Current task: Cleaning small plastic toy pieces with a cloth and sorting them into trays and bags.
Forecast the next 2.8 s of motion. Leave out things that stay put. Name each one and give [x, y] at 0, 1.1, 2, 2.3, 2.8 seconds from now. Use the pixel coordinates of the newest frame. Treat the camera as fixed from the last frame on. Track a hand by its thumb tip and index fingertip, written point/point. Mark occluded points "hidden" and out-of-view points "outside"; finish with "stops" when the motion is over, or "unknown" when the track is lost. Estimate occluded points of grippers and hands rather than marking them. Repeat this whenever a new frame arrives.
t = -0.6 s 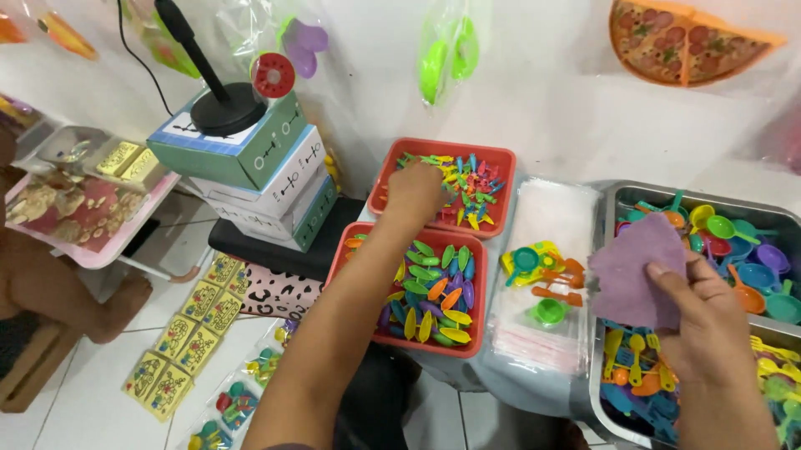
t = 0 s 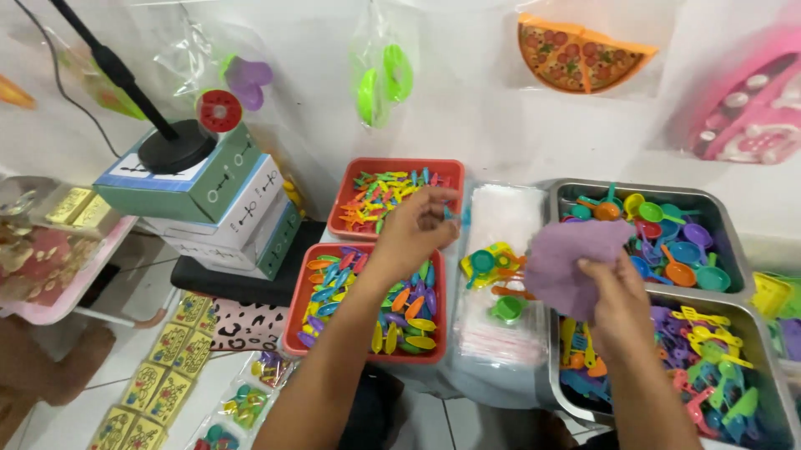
purple cloth: [572, 266] [519, 283] [518, 295] [538, 273] [522, 285]
small blue plastic toy piece: [456, 216] hidden hidden [513, 268] [510, 274]
left hand: [455, 230]/[456, 199] [507, 287]/[494, 280] [505, 282]/[474, 273] [510, 283]/[506, 277] [503, 280]/[493, 271]
right hand: [585, 268]/[592, 242] [525, 296]/[515, 286] [528, 288]/[525, 285] [545, 277]/[541, 274] [522, 283]/[520, 283]

